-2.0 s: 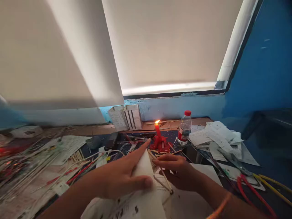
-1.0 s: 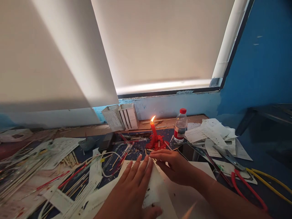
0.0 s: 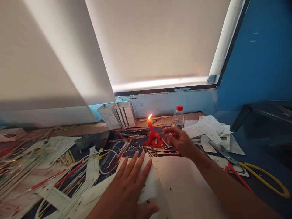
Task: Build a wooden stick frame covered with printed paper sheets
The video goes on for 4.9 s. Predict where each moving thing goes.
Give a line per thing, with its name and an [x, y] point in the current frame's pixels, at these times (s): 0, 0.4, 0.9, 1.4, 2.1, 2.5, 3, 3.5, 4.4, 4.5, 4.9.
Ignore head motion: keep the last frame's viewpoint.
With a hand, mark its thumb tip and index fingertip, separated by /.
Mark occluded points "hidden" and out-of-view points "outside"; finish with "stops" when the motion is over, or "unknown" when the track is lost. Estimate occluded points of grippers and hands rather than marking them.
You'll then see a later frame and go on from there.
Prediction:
printed paper sheet: [141, 195] [142, 193] [144, 191] [143, 192] [141, 190] [140, 193] [142, 191] [143, 190] [137, 189] stops
left hand: [153, 207]/[153, 163] [153, 205]/[155, 164] [152, 203]/[154, 164] [151, 202]/[154, 163] [149, 199]/[152, 161] [149, 197]/[149, 161] [150, 193]/[149, 160] [153, 196]/[152, 162] [145, 195]/[139, 162] stops
right hand: [166, 135]/[163, 133] [153, 154]/[151, 155] [151, 163]/[148, 162] [153, 165]/[151, 163] [159, 152]/[158, 154] [156, 169]/[154, 179] [152, 173]/[154, 176] [152, 173]/[157, 177] [150, 167]/[148, 158] [150, 167]/[146, 153] [154, 154]/[153, 154]

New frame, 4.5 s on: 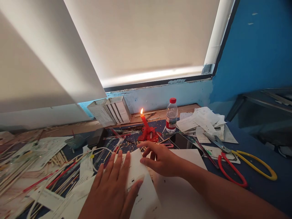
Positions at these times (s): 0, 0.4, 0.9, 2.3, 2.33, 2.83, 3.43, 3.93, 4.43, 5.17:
printed paper sheet: [131, 184] [131, 184] [130, 183] [130, 183] [130, 183] [129, 181] [121, 180] stops
left hand: [139, 188]/[131, 158] [138, 188]/[131, 159] [139, 187]/[132, 158] [138, 184]/[130, 158] [138, 184]/[130, 158] [132, 186]/[127, 157] [107, 140]/[109, 144] [114, 146]/[115, 151] stops
right hand: [142, 163]/[138, 148] [147, 149]/[146, 150] [145, 155]/[140, 139] [163, 132]/[162, 132] [163, 132]/[162, 132] [165, 133]/[166, 132] [168, 132]/[163, 130] [167, 132]/[164, 132] [169, 132]/[166, 132] [167, 134]/[166, 133]

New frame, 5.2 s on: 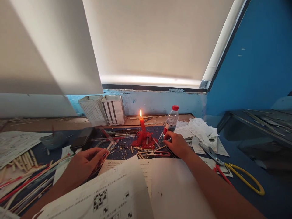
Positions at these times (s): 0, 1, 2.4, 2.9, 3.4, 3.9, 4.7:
small translucent glue stick: [161, 136] [161, 136] [161, 137] [161, 136] [161, 137] [161, 136] [157, 143]
right hand: [165, 141]/[164, 140] [165, 144]/[164, 144] [166, 143]/[164, 146] [164, 144]/[164, 145] [164, 145]/[163, 146] [164, 144]/[162, 146] [159, 140]/[159, 143]

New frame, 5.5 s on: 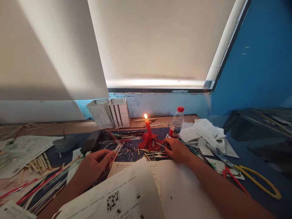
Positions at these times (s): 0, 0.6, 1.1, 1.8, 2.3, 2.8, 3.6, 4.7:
small translucent glue stick: [161, 145] [156, 114] [152, 116] stops
right hand: [167, 147]/[165, 146] [160, 110]/[156, 113] [157, 113]/[154, 115] [157, 115]/[154, 115] [156, 117]/[154, 117] [157, 114]/[154, 118] stops

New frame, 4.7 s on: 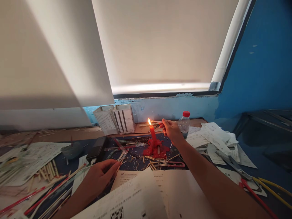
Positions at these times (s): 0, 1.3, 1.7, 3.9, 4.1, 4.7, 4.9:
wooden stick frame: hidden hidden hidden [127, 187] [125, 185] [122, 215] [123, 200]
printed paper sheet: [129, 198] [129, 198] outside [121, 160] [119, 148] [112, 177] [114, 172]
small translucent glue stick: [157, 122] [160, 130] [169, 148] [161, 153] [161, 152] [165, 151] [167, 150]
left hand: [123, 163]/[121, 172] [113, 155]/[120, 161] [106, 215]/[114, 177] [115, 209]/[116, 184] [120, 207]/[123, 191] unknown
right hand: [162, 119]/[160, 125] [167, 128]/[164, 133] [171, 144]/[172, 152] [167, 154]/[164, 152] [168, 153]/[165, 151] [171, 149]/[169, 150] [172, 147]/[171, 151]

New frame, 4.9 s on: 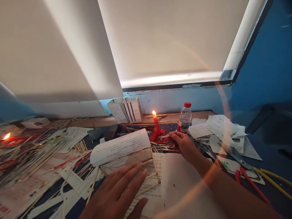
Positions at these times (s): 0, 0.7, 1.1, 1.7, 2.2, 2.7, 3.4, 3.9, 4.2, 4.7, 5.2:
small translucent glue stick: [165, 136] [157, 143] [157, 144] [158, 146] [158, 147] [158, 147] [156, 150] [157, 155] [159, 159] [158, 156] [157, 158]
left hand: [140, 198]/[145, 177] [141, 186]/[151, 179] [142, 188]/[150, 182] [143, 186]/[151, 181] [143, 186]/[151, 181] [142, 186]/[153, 179] [141, 186]/[152, 177] [142, 187]/[151, 182] [143, 186]/[152, 182] [143, 186]/[153, 179] [141, 187]/[152, 180]
right hand: [169, 133]/[169, 138] [163, 141]/[162, 142] [162, 142]/[161, 143] [161, 143]/[161, 144] [162, 144]/[161, 146] [162, 144]/[161, 145] [161, 145]/[160, 147] [162, 151]/[161, 151] [163, 154]/[162, 155] [162, 151]/[162, 151] [161, 152]/[161, 153]

